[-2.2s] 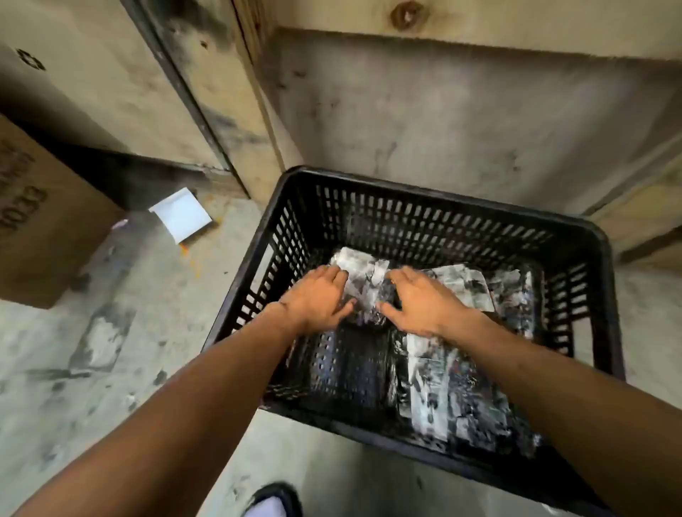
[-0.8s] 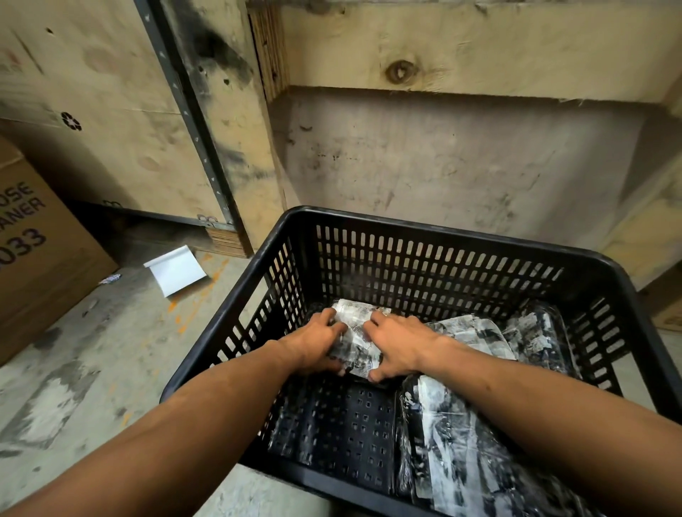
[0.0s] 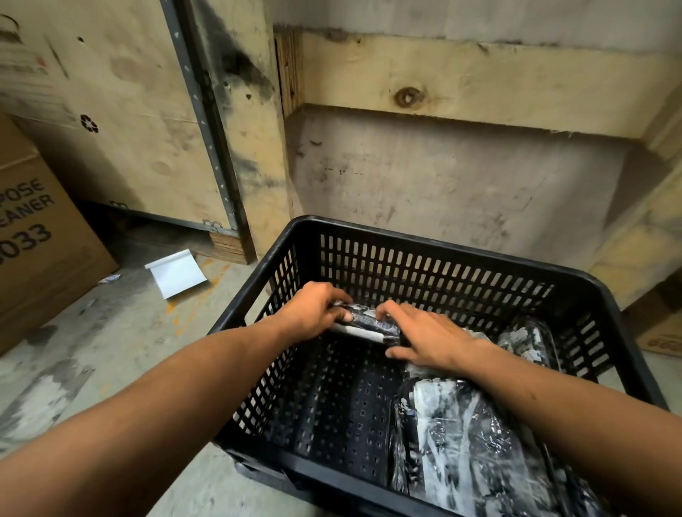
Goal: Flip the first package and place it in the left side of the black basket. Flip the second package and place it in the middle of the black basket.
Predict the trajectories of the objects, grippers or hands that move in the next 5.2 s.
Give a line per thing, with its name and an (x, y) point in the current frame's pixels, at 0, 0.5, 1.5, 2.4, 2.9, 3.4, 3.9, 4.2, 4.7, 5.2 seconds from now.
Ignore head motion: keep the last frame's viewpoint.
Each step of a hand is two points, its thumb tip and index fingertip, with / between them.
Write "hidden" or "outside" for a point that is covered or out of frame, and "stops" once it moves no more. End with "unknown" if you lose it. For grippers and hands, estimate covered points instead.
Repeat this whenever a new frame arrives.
black wrapped package with white label: (364, 324) (363, 317) (357, 323) (341, 359) (338, 351) (336, 341) stops
black wrapped package with white label: (464, 448) (464, 448) (464, 448) (464, 448) (464, 448) (464, 448) (464, 448) (464, 448) (458, 459) (458, 463)
left hand: (347, 311)/(351, 298) (352, 295)/(348, 265) (354, 329)/(314, 276) (330, 386)/(325, 323) (313, 383)/(325, 317) (313, 365)/(323, 308) (407, 398)/(417, 356) (436, 408)/(439, 369) (438, 419)/(453, 406) (452, 413)/(448, 442)
right hand: (382, 354)/(376, 315) (391, 274)/(377, 274) (363, 319)/(381, 272) (349, 381)/(364, 320) (351, 390)/(347, 332) (341, 377)/(340, 324) (430, 370)/(405, 338) (502, 422)/(472, 364) (499, 467)/(480, 417) (482, 421)/(473, 434)

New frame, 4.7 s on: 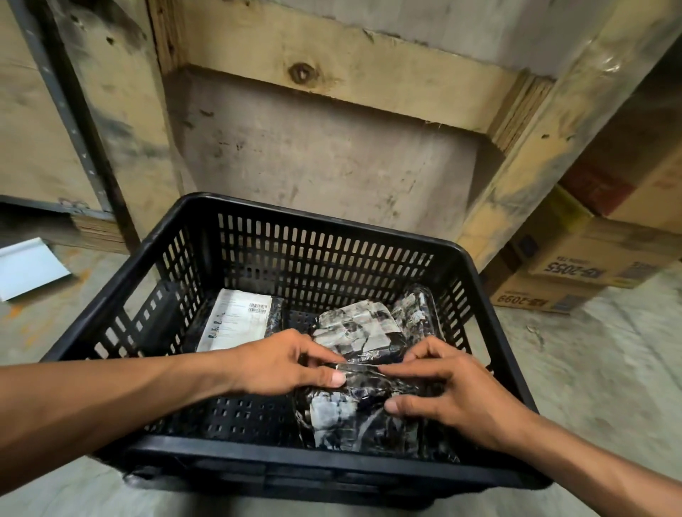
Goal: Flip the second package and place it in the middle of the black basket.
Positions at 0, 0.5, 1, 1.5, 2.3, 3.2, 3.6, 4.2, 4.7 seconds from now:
black wrapped package with white label: (360, 408) (360, 414) (386, 317) (360, 318) (267, 314) (251, 313) (237, 309) (227, 307) (227, 307)
left hand: (342, 378)/(356, 366) (354, 370)/(353, 398) (368, 320)/(377, 302) (333, 356)/(340, 274) (247, 341)/(251, 277) (242, 341)/(237, 289) (225, 336)/(223, 284) (291, 362)/(297, 308) (318, 369)/(328, 337)
right hand: (392, 407)/(378, 369) (380, 373)/(373, 386) (422, 348)/(406, 321) (369, 350)/(377, 306) (277, 332)/(297, 279) (258, 360)/(272, 300) (241, 353)/(254, 302) (352, 359)/(333, 313) (378, 351)/(347, 333)

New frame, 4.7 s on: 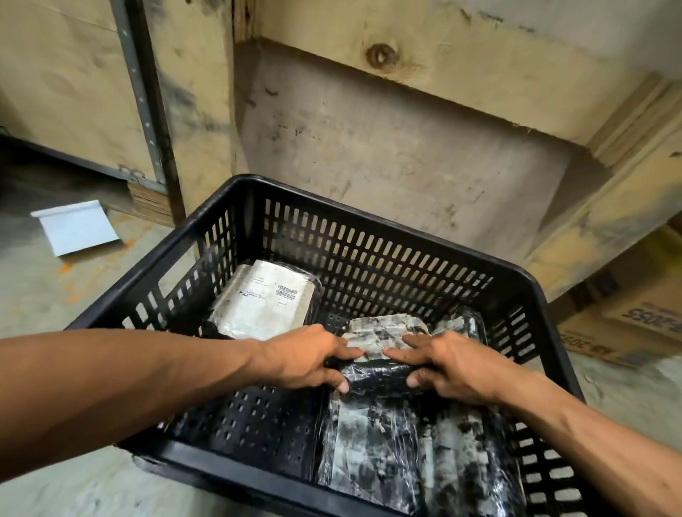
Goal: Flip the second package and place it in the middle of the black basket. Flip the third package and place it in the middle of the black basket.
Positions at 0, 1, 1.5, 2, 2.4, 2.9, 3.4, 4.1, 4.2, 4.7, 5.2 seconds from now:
black wrapped package with white label: (384, 352) (396, 322) (372, 317) (308, 294) (277, 292) (272, 290) (271, 287) (263, 281) stops
black wrapped package with white label: (370, 450) (370, 450) (370, 450) (370, 450) (370, 450) (370, 450) (370, 450) (370, 450) (370, 450) (387, 448) (379, 440)
left hand: (346, 383)/(360, 349) (362, 282)/(375, 247) (339, 282)/(348, 227) (286, 328)/(285, 242) (241, 304)/(249, 270) (253, 315)/(253, 252) (264, 324)/(289, 279) (349, 422)/(361, 379) (351, 422)/(363, 377) (380, 380)/(373, 388) (373, 386)/(377, 368)
right hand: (415, 376)/(382, 349) (418, 287)/(412, 261) (401, 287)/(421, 250) (317, 318)/(349, 263) (272, 331)/(306, 266) (267, 345)/(288, 269) (310, 345)/(307, 291) (389, 414)/(367, 384) (389, 413)/(367, 382) (396, 381)/(388, 384) (391, 393)/(372, 365)

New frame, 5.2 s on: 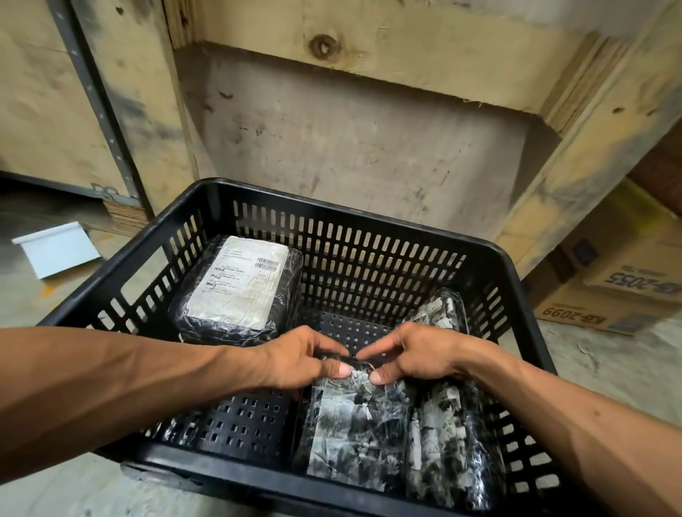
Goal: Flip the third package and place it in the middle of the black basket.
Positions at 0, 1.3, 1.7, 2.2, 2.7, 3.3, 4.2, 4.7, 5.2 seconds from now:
black wrapped package with white label: (355, 424) (361, 285) (356, 270) (370, 271) (349, 292) (353, 350) (344, 343) (340, 342) (328, 349)
left hand: (350, 374)/(357, 356) (358, 318)/(359, 263) (355, 287)/(350, 250) (355, 258)/(319, 179) (341, 292)/(310, 224) (334, 399)/(329, 303) (338, 364)/(328, 314) (328, 367)/(327, 324) (361, 369)/(375, 325)
right hand: (369, 379)/(351, 354) (387, 296)/(382, 257) (380, 304)/(369, 253) (420, 224)/(431, 193) (367, 298)/(392, 244) (352, 369)/(381, 313) (358, 394)/(356, 327) (351, 392)/(348, 332) (396, 351)/(377, 322)

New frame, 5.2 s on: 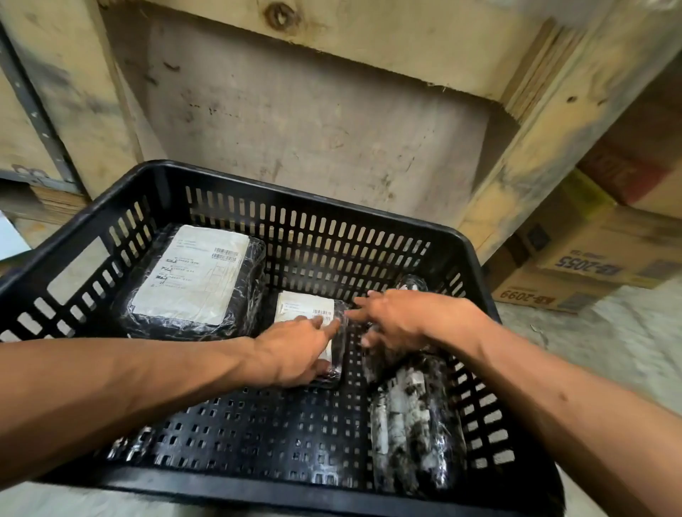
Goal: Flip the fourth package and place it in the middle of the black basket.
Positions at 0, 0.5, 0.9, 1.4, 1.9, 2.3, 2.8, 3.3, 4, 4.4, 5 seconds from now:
black wrapped package with white label: (416, 424) (423, 431) (387, 425) (360, 419) (303, 343) (315, 312) (315, 315) (303, 257) (306, 263) (322, 308) (308, 323)
left hand: (328, 359)/(341, 314) (453, 412)/(394, 402) (396, 403)/(371, 378) (362, 416)/(342, 380) (289, 306)/(291, 275) (297, 304)/(294, 232) (306, 282)/(316, 223) (291, 250)/(275, 199) (302, 271)/(268, 218) (315, 324)/(289, 271) (303, 330)/(287, 283)
right hand: (363, 340)/(344, 311) (436, 375)/(419, 347) (380, 371)/(371, 360) (371, 385)/(344, 354) (333, 333)/(323, 246) (342, 284)/(349, 242) (333, 284)/(335, 240) (316, 294)/(343, 235) (321, 279)/(361, 227) (342, 319)/(351, 272) (324, 344)/(337, 292)

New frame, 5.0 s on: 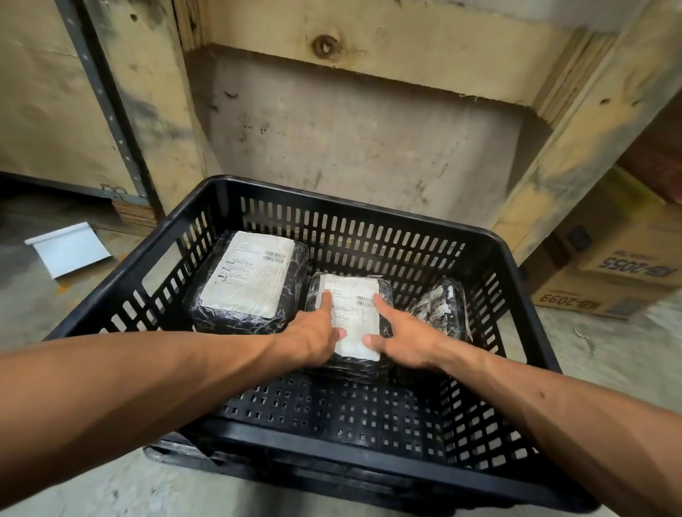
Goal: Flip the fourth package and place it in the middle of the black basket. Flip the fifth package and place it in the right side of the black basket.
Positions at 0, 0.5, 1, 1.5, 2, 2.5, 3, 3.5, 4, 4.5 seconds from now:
black wrapped package with white label: (439, 314) (439, 314) (439, 314) (439, 314) (432, 331) (441, 327) (433, 321) (435, 331) (384, 279) (342, 298)
left hand: (344, 325)/(328, 283) (335, 357)/(332, 300) (329, 351)/(333, 298) (329, 349)/(334, 300) (381, 368)/(427, 339) (416, 366)/(464, 339) (427, 349)/(442, 316) (408, 325)/(427, 301) (346, 263)/(363, 231) (331, 283)/(333, 244)
right hand: (364, 340)/(374, 292) (363, 369)/(359, 310) (355, 364)/(355, 309) (352, 364)/(353, 307) (461, 328)/(432, 316) (456, 323)/(427, 304) (426, 308)/(408, 296) (437, 308)/(405, 282) (406, 264)/(407, 202) (369, 283)/(381, 230)

